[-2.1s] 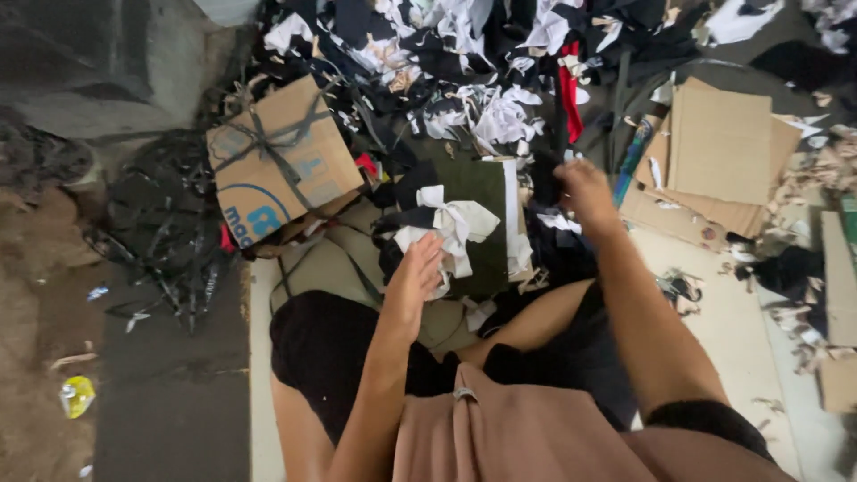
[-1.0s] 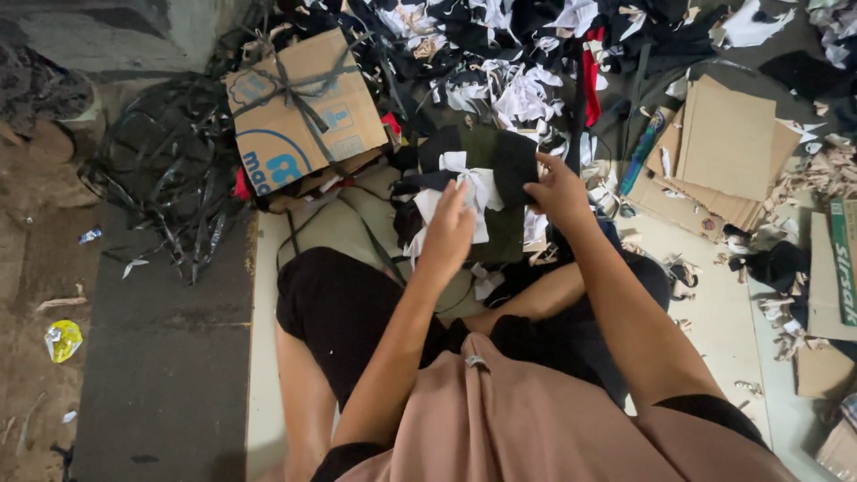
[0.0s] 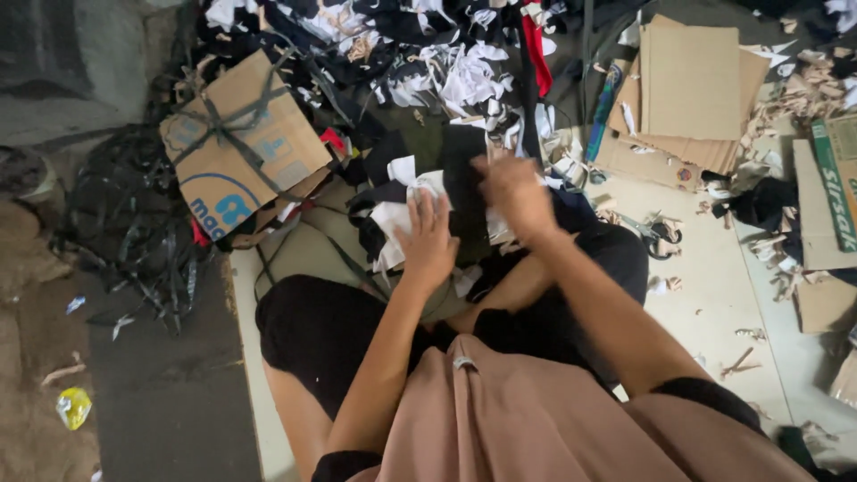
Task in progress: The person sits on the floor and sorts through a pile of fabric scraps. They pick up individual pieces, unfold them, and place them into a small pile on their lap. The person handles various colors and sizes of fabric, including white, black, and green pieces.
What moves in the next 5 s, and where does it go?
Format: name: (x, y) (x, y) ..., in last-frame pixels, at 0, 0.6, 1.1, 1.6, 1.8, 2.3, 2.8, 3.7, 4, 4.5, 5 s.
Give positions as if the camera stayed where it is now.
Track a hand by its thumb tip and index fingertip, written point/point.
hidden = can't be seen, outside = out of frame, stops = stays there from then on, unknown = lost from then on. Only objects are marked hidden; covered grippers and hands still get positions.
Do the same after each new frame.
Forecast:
narrow black fabric scrap: hidden (526, 193) (502, 258) (503, 169) (456, 119) (415, 157) (423, 156) stops
wide black fabric scrap: hidden hidden hidden hidden hidden hidden hidden (533, 195) (567, 184) (468, 224) (463, 272)
left hand: (455, 240)/(443, 196) (475, 225)/(465, 200) (493, 278)/(489, 245) (471, 298)/(473, 265) (418, 273)/(428, 252) (351, 246)/(349, 219) (443, 248)/(420, 211) (450, 244)/(428, 210) (464, 234)/(442, 197) (472, 246)/(462, 216) (480, 296)/(472, 275)
right hand: (485, 188)/(475, 162) (531, 182)/(533, 175) (531, 219)/(518, 247) (509, 183)/(531, 196) (473, 133)/(485, 142) (429, 199)/(453, 203) (429, 211)/(424, 174) (536, 195)/(546, 187) (571, 181)/(582, 166) (489, 220)/(493, 197) (456, 268)/(469, 252)

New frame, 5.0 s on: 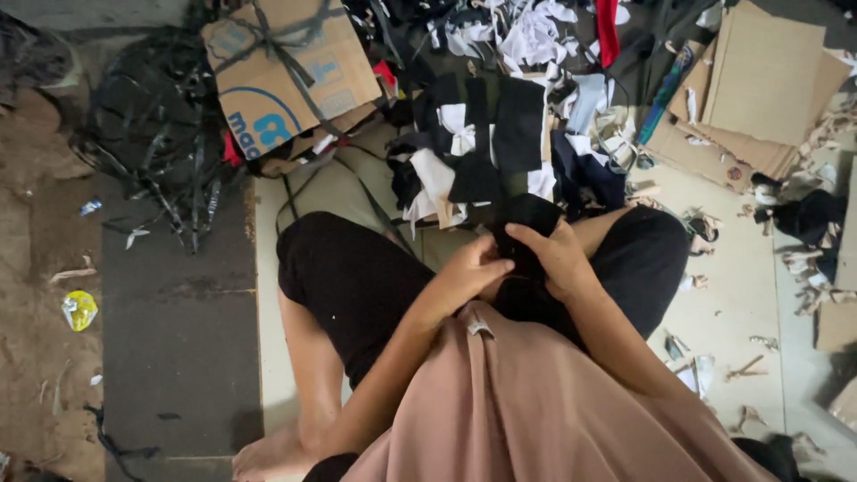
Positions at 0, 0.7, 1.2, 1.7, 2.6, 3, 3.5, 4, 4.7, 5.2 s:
wide black fabric scrap: (525, 228) (487, 191) (496, 184) (515, 180) (495, 176) stops
large navy fabric piece: (573, 167) (573, 167) (573, 167) (573, 167) (570, 160) (589, 171) (576, 225) (542, 186) (497, 97) (483, 97)
left hand: (518, 261)/(511, 241) (476, 231)/(468, 208) (471, 193)/(467, 178) (481, 193)/(471, 157) (496, 223)/(486, 174) (551, 199)/(538, 172) (550, 201)/(562, 177) (513, 201)/(511, 168) (458, 99)/(440, 65) (472, 122)/(452, 95)
right hand: (500, 229)/(512, 217) (490, 174)/(489, 163) (534, 176)/(542, 157) (549, 187)/(557, 155) (575, 171)/(593, 156) (586, 188)/(594, 174) (596, 183)/(583, 189) (560, 169)/(566, 141) (529, 83)/(539, 59) (481, 124)/(488, 94)

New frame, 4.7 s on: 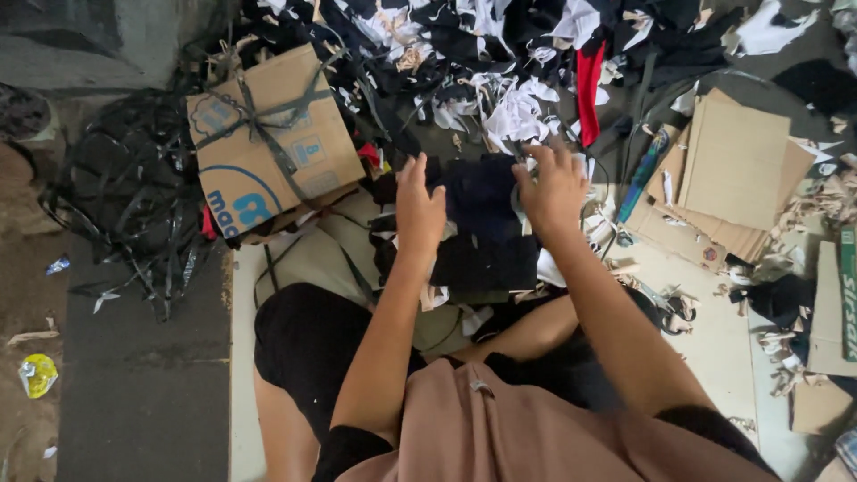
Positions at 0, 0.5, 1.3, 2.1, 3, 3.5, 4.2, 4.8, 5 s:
large navy fabric piece: (479, 194) (467, 182) (461, 195) stops
light gray fabric piece: (569, 178) (569, 178) (565, 177) (471, 326) (464, 240) (446, 237) (462, 224) stops
white rectangular fabric scrap: (550, 268) (550, 268) (550, 268) (550, 268) (550, 268) (550, 268) (550, 268) (549, 253) (524, 270)
left hand: (441, 188)/(424, 154) (455, 202)/(436, 173) (389, 256)/(362, 227) (452, 310)/(439, 273) (407, 255)/(398, 222) (403, 254)/(382, 223) (455, 257)/(440, 223) (485, 274)/(466, 235) (504, 289)/(495, 262)
right hand: (511, 172)/(521, 150) (464, 205)/(471, 175) (571, 179)/(575, 180) (470, 343)/(463, 280) (507, 241)/(504, 212) (483, 227)/(490, 192) (453, 244)/(459, 209) (553, 260)/(564, 249) (523, 284)/(527, 265)

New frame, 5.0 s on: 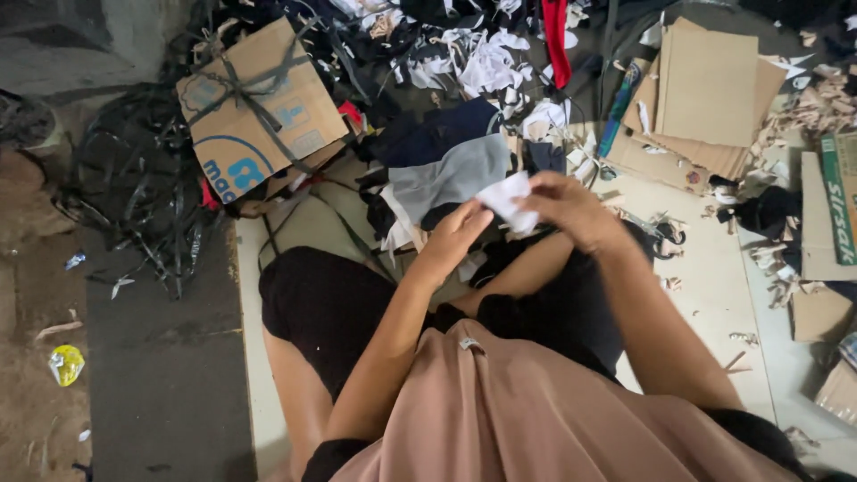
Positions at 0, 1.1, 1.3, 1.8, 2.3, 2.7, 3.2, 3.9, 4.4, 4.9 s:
white rectangular fabric scrap: (509, 201) (433, 127) stops
dark navy fabric strip: (544, 157) (544, 157) (544, 157) (544, 157) (543, 169) (499, 220) (424, 209) (419, 227) (422, 232) (429, 230)
left hand: (491, 218)/(482, 201) (405, 171)/(378, 139) (429, 177)/(408, 143) (429, 186)/(411, 155) (434, 183)/(411, 150) (460, 214)/(466, 199) (400, 222)/(413, 199) (390, 237)/(386, 222) (390, 247)/(380, 232) (433, 243)/(413, 213)
right hand: (507, 208)/(511, 193) (450, 127)/(454, 104) (428, 153)/(426, 124) (435, 158)/(435, 132) (547, 158)/(554, 155) (522, 214)/(506, 208) (424, 200)/(421, 205) (450, 216)/(457, 211) (458, 219)/(450, 197) (425, 229)/(418, 197)

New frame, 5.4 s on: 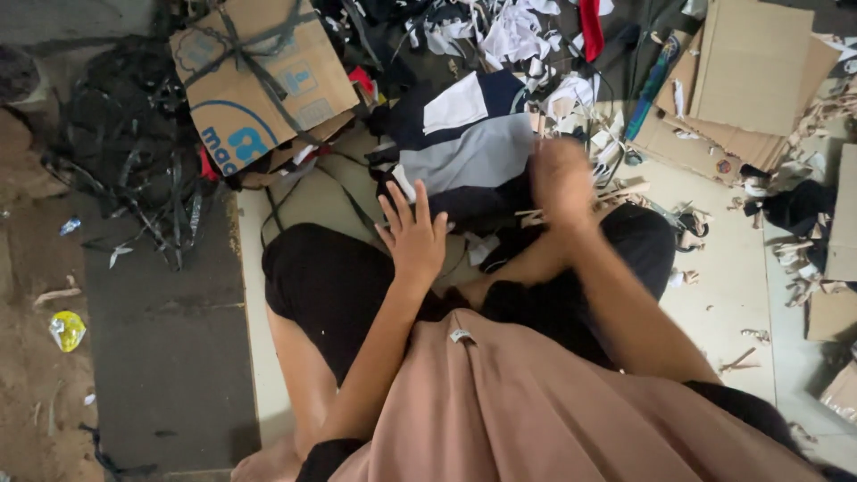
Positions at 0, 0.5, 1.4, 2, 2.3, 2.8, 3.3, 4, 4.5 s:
dark fabric piece with beige trim: (576, 151) (587, 137) (419, 150) (408, 164) (407, 163) (411, 157) (417, 147) stops
small white fabric scrap: hidden hidden hidden hidden hidden hidden (571, 88) (580, 89) (555, 194)
left hand: (443, 211)/(418, 181) (447, 203)/(419, 172) (409, 191)/(401, 167) (408, 200)/(388, 179) (411, 207)/(388, 178) (447, 228)/(421, 192) (482, 215)/(455, 169) (529, 191)/(516, 146) (533, 205)/(538, 178)
right hand: (527, 158)/(533, 139) (582, 149)/(595, 152) (423, 143)/(465, 66) (417, 176)/(398, 123) (411, 167)/(398, 133) (401, 167)/(395, 133) (456, 154)/(453, 133) (567, 118)/(573, 115) (565, 198)/(563, 187)

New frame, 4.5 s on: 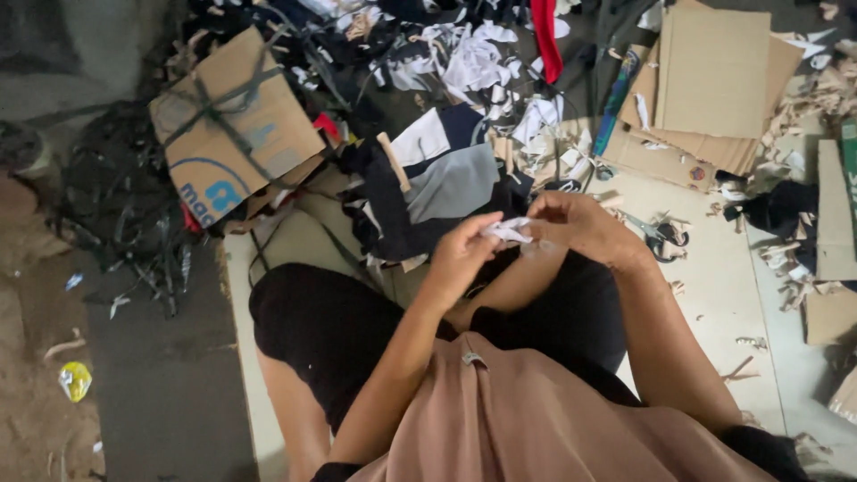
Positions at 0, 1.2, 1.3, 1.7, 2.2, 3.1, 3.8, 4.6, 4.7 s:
small white fabric scrap: (509, 232) (463, 133) (465, 135) (468, 137) (467, 153) stops
ragged white fabric piece: (475, 59) (475, 59) (475, 59) (475, 59) (475, 59) (475, 68) (585, 157) (758, 136) (717, 134)
left hand: (495, 240)/(498, 213) (437, 190)/(425, 165) (443, 192)/(425, 166) (460, 202)/(436, 174) (409, 233)/(382, 204) (466, 158)/(438, 125) (481, 206)/(466, 171) (483, 234)/(487, 204) (487, 236)/(491, 204)
right hand: (522, 233)/(520, 221) (436, 178)/(447, 137) (436, 181)/(445, 143) (436, 179)/(444, 141) (519, 182)/(531, 151) (472, 94)/(477, 78) (589, 168)/(597, 151) (826, 145)/(840, 111) (759, 153)/(776, 127)

